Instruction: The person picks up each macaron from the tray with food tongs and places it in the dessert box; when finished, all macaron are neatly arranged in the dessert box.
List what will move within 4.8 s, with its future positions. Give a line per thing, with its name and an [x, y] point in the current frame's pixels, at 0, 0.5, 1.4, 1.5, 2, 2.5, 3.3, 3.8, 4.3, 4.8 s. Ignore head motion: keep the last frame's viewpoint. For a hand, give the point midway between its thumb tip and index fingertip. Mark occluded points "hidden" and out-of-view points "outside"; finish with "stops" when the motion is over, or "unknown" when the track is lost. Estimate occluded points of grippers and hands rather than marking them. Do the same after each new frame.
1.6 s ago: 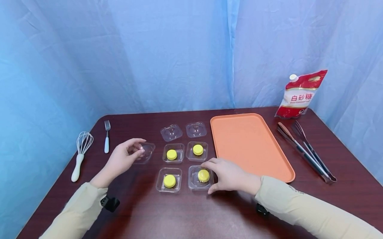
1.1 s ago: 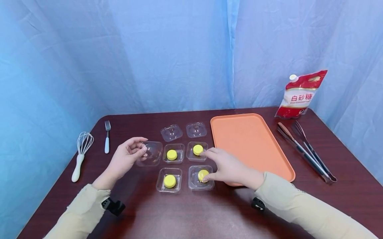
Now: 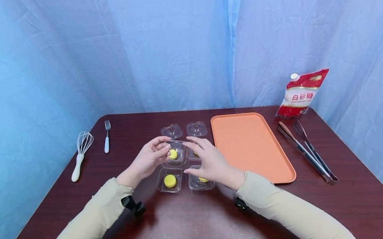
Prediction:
clear plastic dome lid: [175, 153] [178, 156] [176, 167] [175, 168] [171, 174] [170, 180] stops
left hand: [174, 143] [178, 145] [174, 165] [174, 166] [171, 172] [170, 179] stops
right hand: [187, 156] [188, 158] [185, 166] [185, 167] [178, 173] [177, 179] stops

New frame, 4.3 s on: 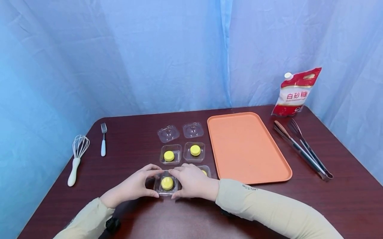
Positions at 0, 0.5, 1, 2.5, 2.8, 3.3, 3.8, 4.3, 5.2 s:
clear plastic dome lid: [168, 133] [168, 133] [168, 133] [168, 133] [169, 134] [169, 134] [168, 133] [167, 133] [161, 137]
left hand: [167, 183] [167, 183] [165, 176] [166, 139] [168, 137] [169, 138] [170, 140] [171, 140] [165, 138]

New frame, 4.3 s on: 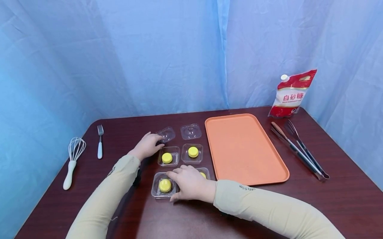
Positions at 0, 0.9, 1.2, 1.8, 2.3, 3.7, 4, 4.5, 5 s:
clear plastic dome lid: [165, 135] [158, 138] [156, 139] [151, 136] [157, 136] [172, 142] [175, 143] [175, 144] [172, 151]
left hand: [168, 142] [163, 140] [161, 138] [153, 133] [156, 132] [169, 138] [171, 139] [172, 141] [174, 150]
right hand: [173, 186] [172, 187] [172, 187] [172, 184] [177, 169] [186, 148] [186, 147] [186, 148] [182, 151]

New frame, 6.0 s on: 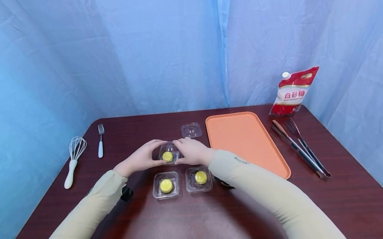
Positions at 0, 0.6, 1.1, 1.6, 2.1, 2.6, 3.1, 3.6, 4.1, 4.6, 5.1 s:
right hand: [177, 152] [176, 154] [175, 155] [175, 155] [175, 155] [174, 154] [181, 146] [195, 137] [200, 133] stops

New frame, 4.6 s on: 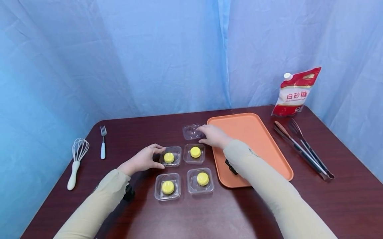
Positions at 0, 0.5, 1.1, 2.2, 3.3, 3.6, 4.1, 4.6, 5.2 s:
clear plastic dome lid: [193, 131] [193, 131] [195, 133] [201, 126] [188, 137] [190, 140] [192, 142] [190, 144] [193, 147]
left hand: [170, 157] [169, 157] [170, 157] [170, 145] [187, 141] [187, 142] [188, 145] [189, 144] [193, 146]
right hand: [201, 136] [200, 136] [202, 135] [206, 121] [199, 129] [198, 131] [199, 133] [198, 139] [200, 146]

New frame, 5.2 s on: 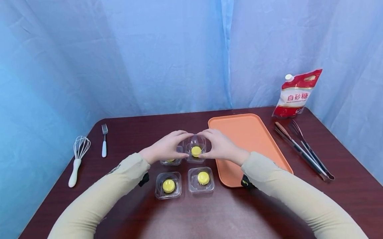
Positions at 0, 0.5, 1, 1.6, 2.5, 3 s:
left hand: [194, 145] [196, 149] [196, 152] [197, 153] [198, 151] [194, 141]
right hand: [201, 146] [201, 150] [201, 153] [203, 155] [203, 153] [204, 144]

